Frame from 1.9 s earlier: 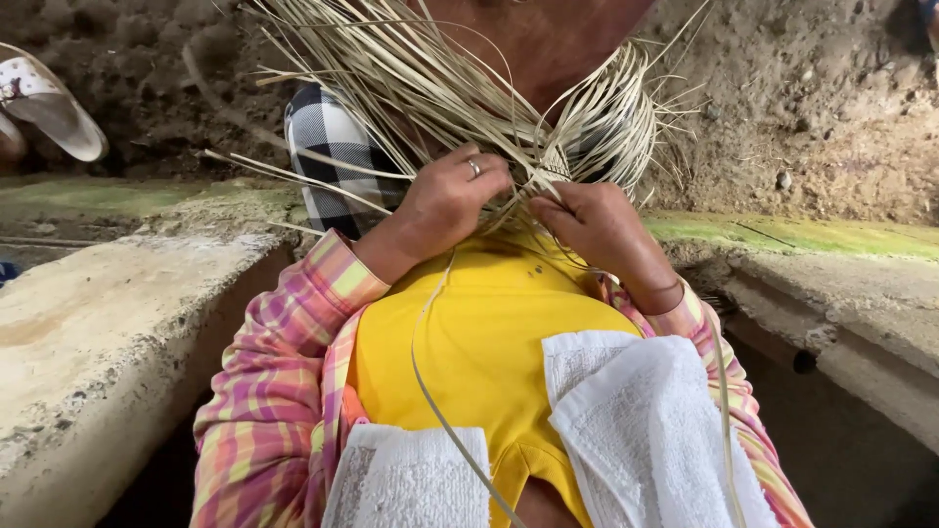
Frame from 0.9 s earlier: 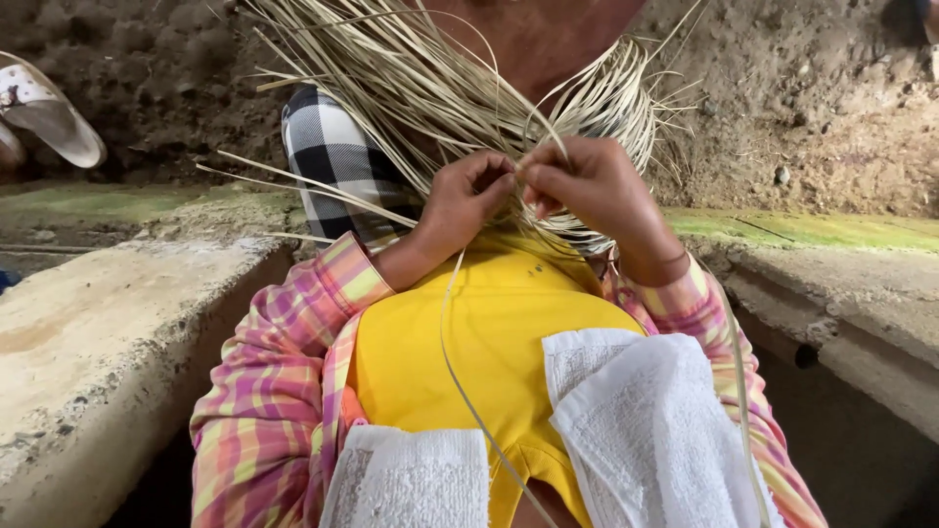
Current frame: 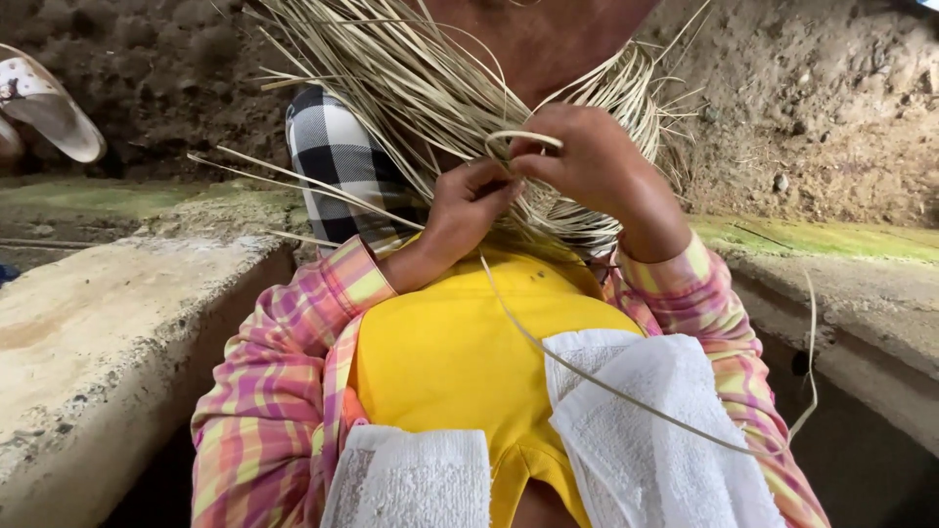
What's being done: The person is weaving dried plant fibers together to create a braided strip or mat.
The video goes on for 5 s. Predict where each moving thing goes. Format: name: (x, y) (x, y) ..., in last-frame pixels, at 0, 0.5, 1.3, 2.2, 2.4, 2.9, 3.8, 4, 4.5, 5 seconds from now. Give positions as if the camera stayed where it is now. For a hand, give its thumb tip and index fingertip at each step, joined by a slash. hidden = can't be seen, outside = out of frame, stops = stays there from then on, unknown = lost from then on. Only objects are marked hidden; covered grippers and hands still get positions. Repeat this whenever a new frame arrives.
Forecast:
right hand: (520, 170)/(514, 151) (537, 209)/(540, 195) (551, 204)/(545, 223) (518, 187)/(514, 171) (524, 172)/(534, 168) (544, 165)/(535, 164) (542, 191)/(550, 214) (539, 191)/(539, 199) (522, 158)/(520, 159) (512, 155)/(542, 169)

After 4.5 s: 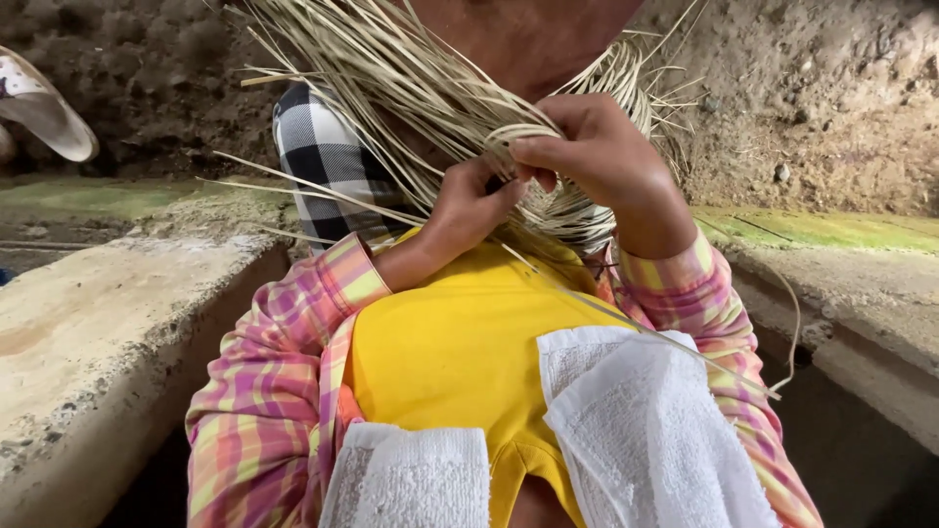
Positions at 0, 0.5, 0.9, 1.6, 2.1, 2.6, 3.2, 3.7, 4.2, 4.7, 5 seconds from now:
woven piece with long dried fibers: (525, 173) (525, 170) (530, 161) (547, 164) (538, 166) (543, 165) (548, 175) (528, 202) stops
single dried fiber strand: hidden hidden hidden hidden hidden hidden hidden hidden (477, 206) (462, 205) (472, 237)
left hand: (528, 192)/(534, 181) (520, 174)/(527, 172) (512, 165)/(520, 170) (530, 166)/(525, 167) (512, 100)/(520, 103) outside/(368, 14) (517, 190)/(516, 194) (526, 171)/(528, 153) (447, 82)/(465, 67) (340, 7)/(369, 8) (321, 9)/outside
right hand: (519, 154)/(517, 156) (510, 152)/(540, 165) (558, 159)/(556, 148) (714, 119)/(730, 114) (546, 216)/(557, 210) (541, 215)/(558, 231) (548, 226)/(553, 186) (591, 175)/(584, 172) (526, 278)/(533, 279) (559, 319)/(560, 313) (622, 415)/(635, 414)

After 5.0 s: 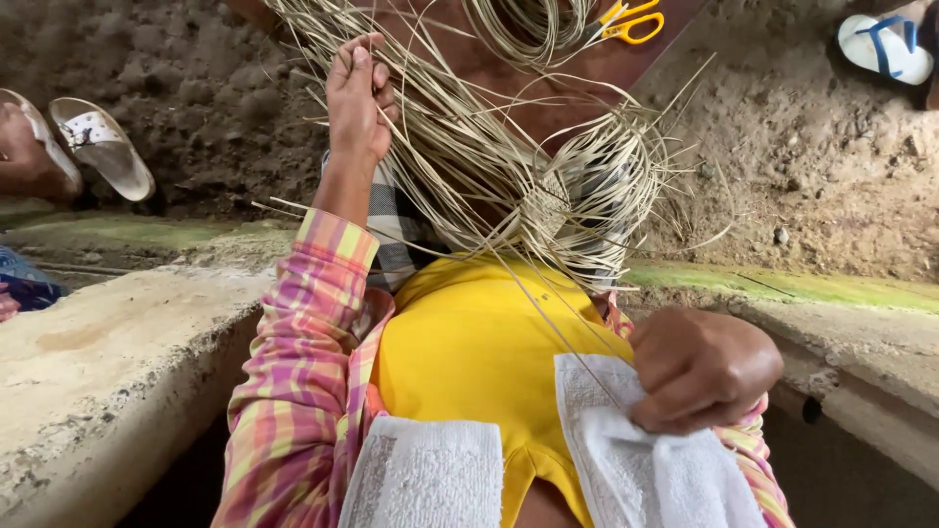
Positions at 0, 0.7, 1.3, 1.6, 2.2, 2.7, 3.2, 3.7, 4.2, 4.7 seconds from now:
woven piece with long dried fibers: (543, 208) (543, 208) (543, 208) (543, 208) (543, 208) (543, 208) (543, 208) (554, 179) (535, 177) (530, 178)
single dried fiber strand: (491, 249) (525, 266) (504, 293) (526, 297) (547, 266) (545, 192) (540, 195) hidden hidden hidden
left hand: (360, 47)/(376, 38) (368, 57)/(340, 13) (377, 58)/(330, 0) (469, 186)/(482, 184) (461, 225)/(470, 219) (500, 198)/(521, 194) (521, 207)/(529, 200) (518, 187)/(533, 175) (508, 177)/(513, 173) (509, 173)/(510, 164)
right hand: (634, 419)/(647, 420) (821, 467)/(828, 478) (744, 405)/(748, 413) (742, 401)/(739, 405) (773, 331)/(765, 308) (562, 187)/(560, 180) (559, 201)/(555, 191) (562, 157)/(552, 147) (537, 177)/(542, 168) (536, 174)/(536, 162)

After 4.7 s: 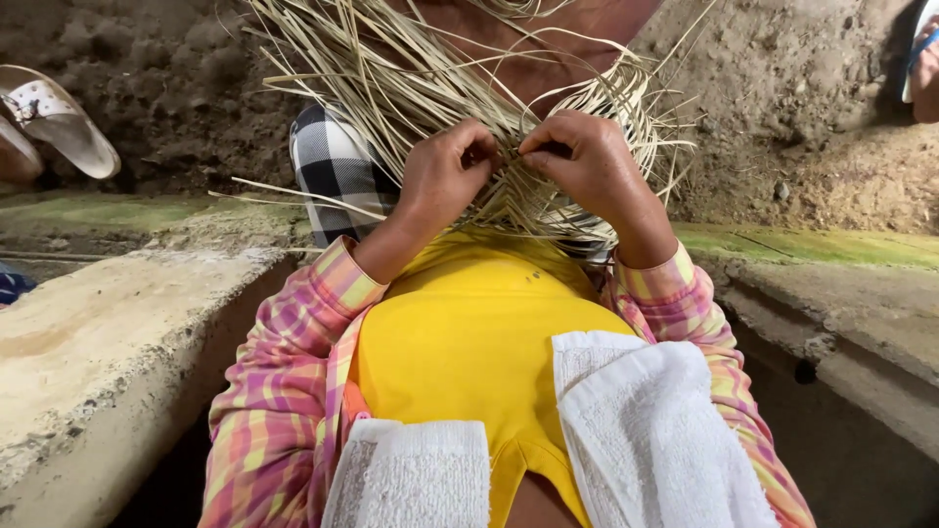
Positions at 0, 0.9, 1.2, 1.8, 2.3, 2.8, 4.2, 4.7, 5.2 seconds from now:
left hand: (497, 162)/(498, 152) (506, 179)/(505, 179) (509, 178)/(506, 166) (506, 172)/(507, 172) (516, 174)/(514, 166) (502, 173)/(502, 167) stops

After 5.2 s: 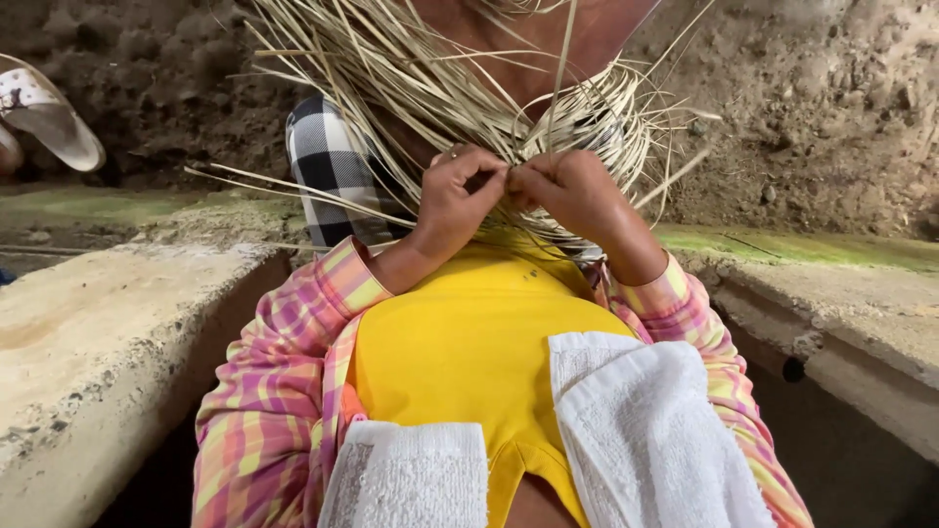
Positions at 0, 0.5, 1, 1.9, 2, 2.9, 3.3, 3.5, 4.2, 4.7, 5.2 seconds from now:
left hand: (501, 160)/(506, 163) (510, 175)/(500, 175) (509, 166)/(512, 149) (499, 152)/(500, 155) (498, 153)/(497, 159) (521, 168)/(507, 163) (511, 163)/(512, 149) (508, 163)/(511, 149) (503, 148)/(505, 142) (498, 151)/(503, 151) (510, 160)/(511, 155)
right hand: (518, 178)/(515, 193) (539, 164)/(534, 147) (546, 146)/(536, 139) (518, 199)/(521, 189) (526, 190)/(537, 180) (535, 173)/(536, 168) (526, 146)/(525, 133) (524, 142)/(522, 130) (528, 190)/(520, 171) (549, 187)/(560, 185) (529, 179)/(524, 175)

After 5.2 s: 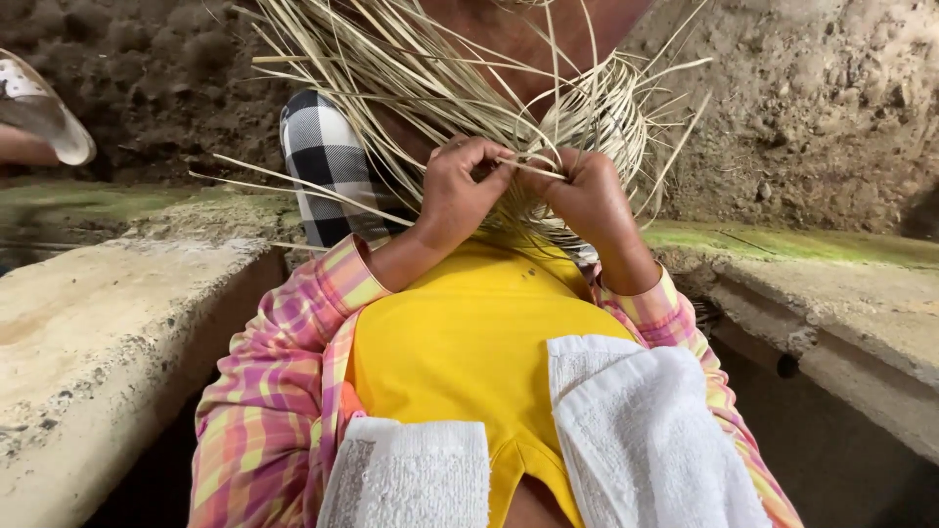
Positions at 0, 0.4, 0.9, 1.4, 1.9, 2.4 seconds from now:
left hand: (511, 160)/(511, 155) (526, 173)/(515, 163) (512, 151)/(513, 140) (507, 140)/(498, 162) (508, 164)/(509, 159) (508, 160)/(512, 150)
right hand: (530, 179)/(525, 175) (525, 164)/(524, 155) (524, 162)/(536, 144) (527, 176)/(533, 174) (537, 271)/(531, 257) (583, 143)/(588, 115)

